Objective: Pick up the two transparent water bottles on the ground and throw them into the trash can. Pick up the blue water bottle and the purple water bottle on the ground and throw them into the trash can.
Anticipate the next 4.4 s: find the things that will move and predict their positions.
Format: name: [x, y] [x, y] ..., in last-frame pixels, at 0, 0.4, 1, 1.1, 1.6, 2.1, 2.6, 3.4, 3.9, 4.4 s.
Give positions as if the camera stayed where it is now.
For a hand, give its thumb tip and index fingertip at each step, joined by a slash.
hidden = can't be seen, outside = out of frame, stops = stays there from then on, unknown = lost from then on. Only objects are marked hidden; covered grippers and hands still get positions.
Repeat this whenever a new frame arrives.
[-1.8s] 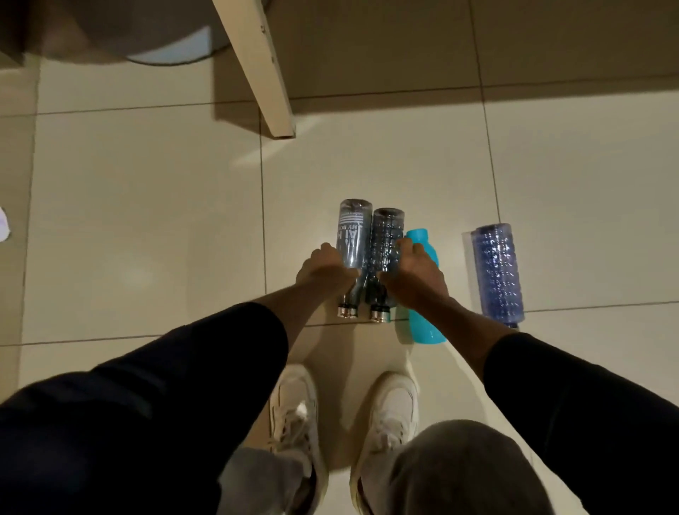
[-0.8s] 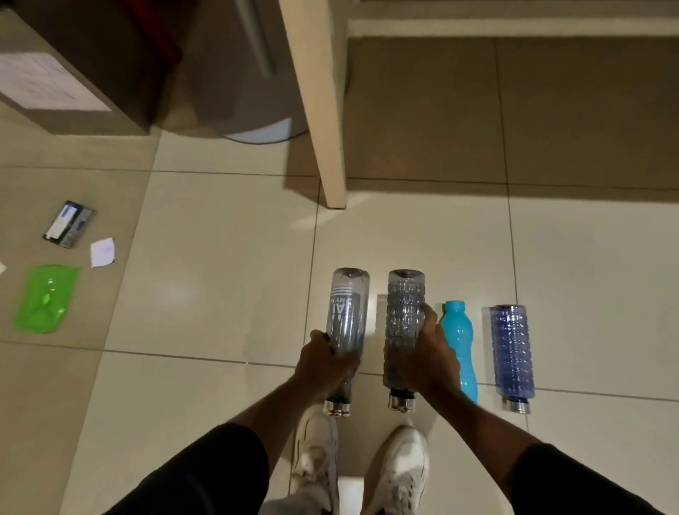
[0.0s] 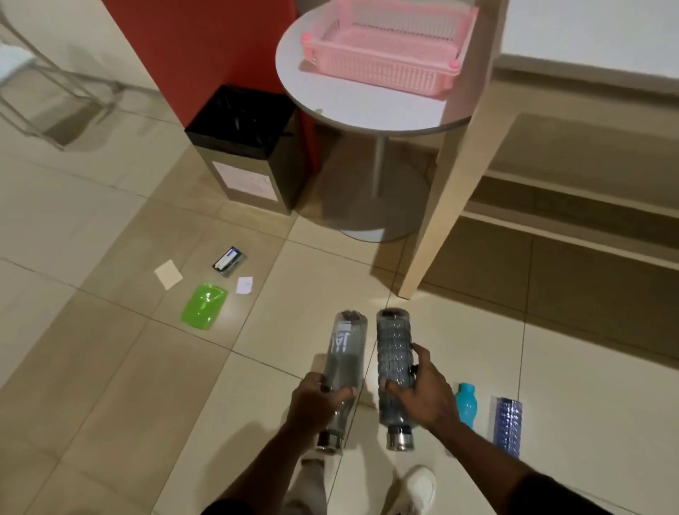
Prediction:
smooth clear gray bottle with white lettering: [343, 377] [219, 311] [155, 181] [161, 163] [179, 79] [196, 74] [211, 83] [218, 71] hidden hidden
textured clear gray bottle with steel cap: [396, 375] [304, 310] [224, 181] [226, 165] [232, 91] [229, 87] [232, 93] [237, 71] hidden hidden
left hand: [352, 390]/[333, 385] [246, 333]/[230, 327] [187, 211]/[176, 216] [193, 190]/[182, 197] [207, 113]/[191, 126] [217, 97]/[205, 113] [226, 112]/[218, 117] [245, 124]/[242, 128] [265, 173]/[266, 172] [312, 251]/[313, 243]
right hand: [382, 379]/[410, 343] [292, 315]/[329, 285] [214, 185]/[250, 167] [218, 168]/[250, 152] [228, 103]/[248, 94] [224, 91]/[242, 93] [240, 103]/[254, 99] [239, 114]/[256, 107] [283, 174]/[312, 170] [335, 256]/[376, 264]

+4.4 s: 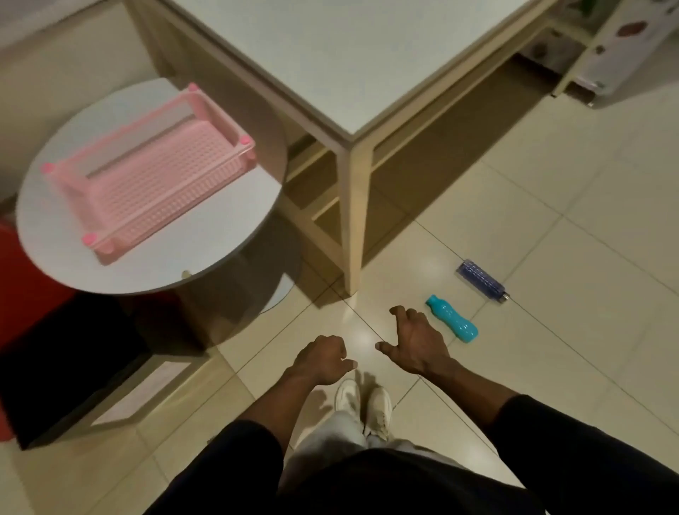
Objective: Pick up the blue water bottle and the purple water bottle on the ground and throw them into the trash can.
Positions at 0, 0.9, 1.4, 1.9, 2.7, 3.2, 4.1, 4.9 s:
curvy turquoise blue bottle: [452, 319] [452, 319] [452, 319] [452, 319] [453, 320] [464, 310] [492, 338] [369, 433]
textured purple bottle with steel cap: [484, 280] [484, 280] [484, 280] [484, 280] [483, 282] [502, 277] [553, 287] [403, 359]
left hand: [356, 362]/[340, 356] [505, 329]/[489, 334] [522, 324]/[506, 327] [485, 305]/[476, 309] [466, 312]/[453, 318] [480, 300]/[466, 306] [520, 321]/[502, 338] [387, 427]/[377, 447]
right hand: [376, 344]/[394, 312] [555, 314]/[563, 290] [569, 289]/[575, 268] [516, 284]/[519, 266] [483, 291]/[480, 271] [500, 288]/[497, 263] [546, 299]/[527, 277] [396, 373]/[371, 332]

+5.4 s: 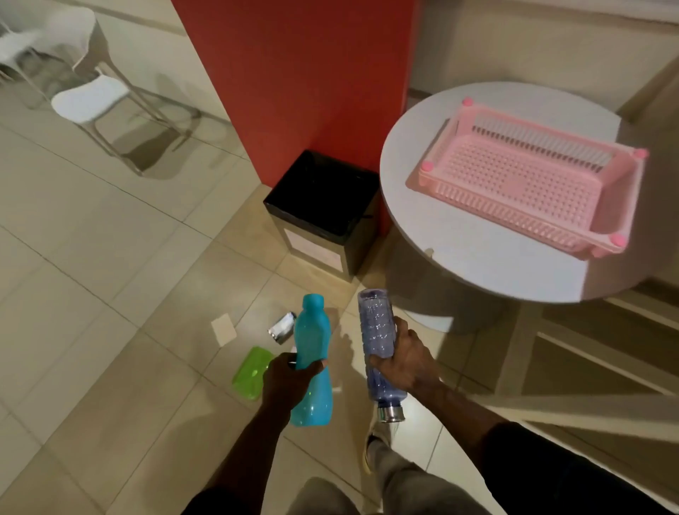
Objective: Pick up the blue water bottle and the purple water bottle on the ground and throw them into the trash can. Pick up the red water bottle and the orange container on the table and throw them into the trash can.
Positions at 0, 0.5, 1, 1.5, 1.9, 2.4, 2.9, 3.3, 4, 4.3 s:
curvy turquoise blue bottle: [312, 361] [305, 282] [305, 241] [321, 230] [329, 220] stops
textured purple bottle with steel cap: [381, 353] [348, 255] [326, 195] [335, 191] [333, 179] [333, 179] hidden hidden hidden hidden
left hand: [326, 361]/[308, 363] [311, 251]/[299, 263] [304, 199]/[293, 214] [317, 189]/[307, 199] [314, 192]/[310, 198] [321, 194]/[315, 199] [345, 187]/[333, 184] [401, 220]/[392, 214] outside outside
right hand: [366, 353]/[390, 321] [335, 255]/[358, 239] [320, 200]/[335, 197] [329, 192]/[343, 191] [339, 200]/[353, 196] [321, 189]/[337, 175] [354, 178]/[378, 165] [420, 219]/[459, 205] outside outside

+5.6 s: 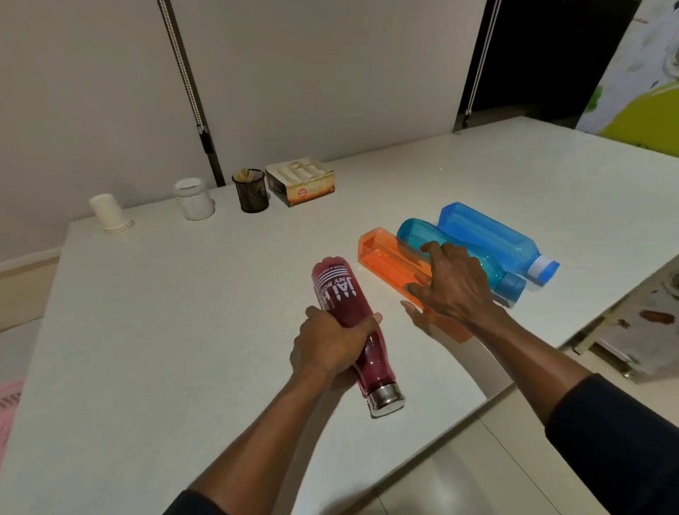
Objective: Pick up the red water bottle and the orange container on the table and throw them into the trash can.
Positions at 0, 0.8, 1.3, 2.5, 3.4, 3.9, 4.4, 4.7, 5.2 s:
red bottle with white lettering and steel cap: [355, 329] [278, 363] outside outside outside outside outside outside hidden
orange rectangular bottle: [412, 280] [360, 294] [157, 436] outside outside outside outside outside hidden
left hand: [381, 314]/[329, 317] [284, 352]/[271, 359] outside outside outside outside outside outside outside
right hand: [406, 283]/[426, 250] [350, 306]/[375, 261] [105, 479]/[155, 379] outside outside outside outside outside outside

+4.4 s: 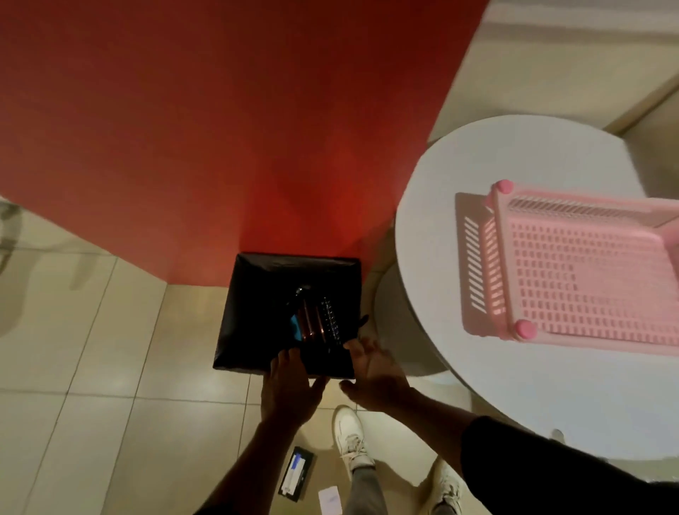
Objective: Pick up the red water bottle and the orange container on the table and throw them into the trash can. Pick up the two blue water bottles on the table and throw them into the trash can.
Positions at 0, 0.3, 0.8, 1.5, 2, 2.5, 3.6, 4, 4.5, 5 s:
left hand: [329, 374]/[302, 349] [369, 414]/[349, 387] outside outside unknown
right hand: [343, 378]/[349, 342] [392, 428]/[404, 376] outside outside unknown

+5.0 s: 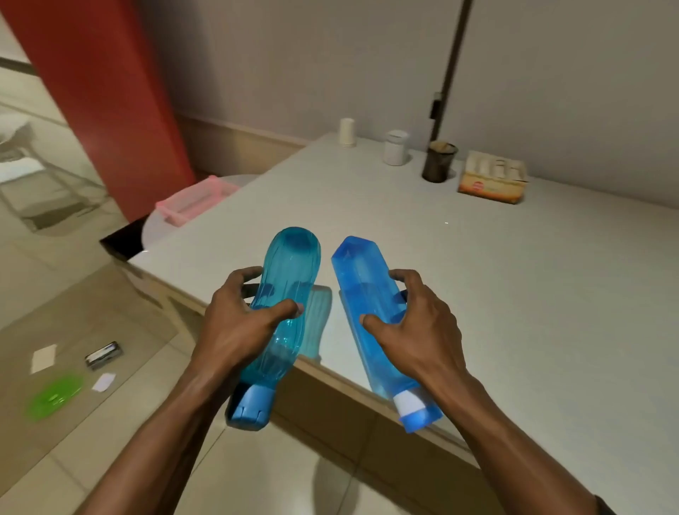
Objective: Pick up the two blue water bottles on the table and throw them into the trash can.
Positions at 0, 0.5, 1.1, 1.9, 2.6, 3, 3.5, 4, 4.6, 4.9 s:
rounded teal bottle with blue flip cap: [276, 324] [23, 362] outside [9, 259] [33, 235] [78, 227] [121, 238] [144, 242] hidden hidden
blue rectangular bottle with white collar: [382, 329] [129, 346] [46, 319] [54, 252] [59, 236] [92, 228] [137, 238] [157, 239] [148, 243] [148, 243]
left hand: [299, 302]/[263, 265] [26, 343]/outside outside [16, 241]/[0, 228] [40, 218]/[34, 214] [84, 210]/[79, 211] [122, 223]/[116, 233] [143, 228]/[137, 237] [114, 237]/[113, 241] [95, 242]/[92, 247]
right hand: [364, 313]/[391, 273] [79, 338]/[119, 290] [6, 304]/[41, 274] [29, 238]/[62, 225] [45, 224]/[75, 219] [81, 218]/[101, 218] [130, 229]/[145, 232] [150, 232]/[167, 235] [117, 241]/[136, 239] [94, 235]/[117, 231]

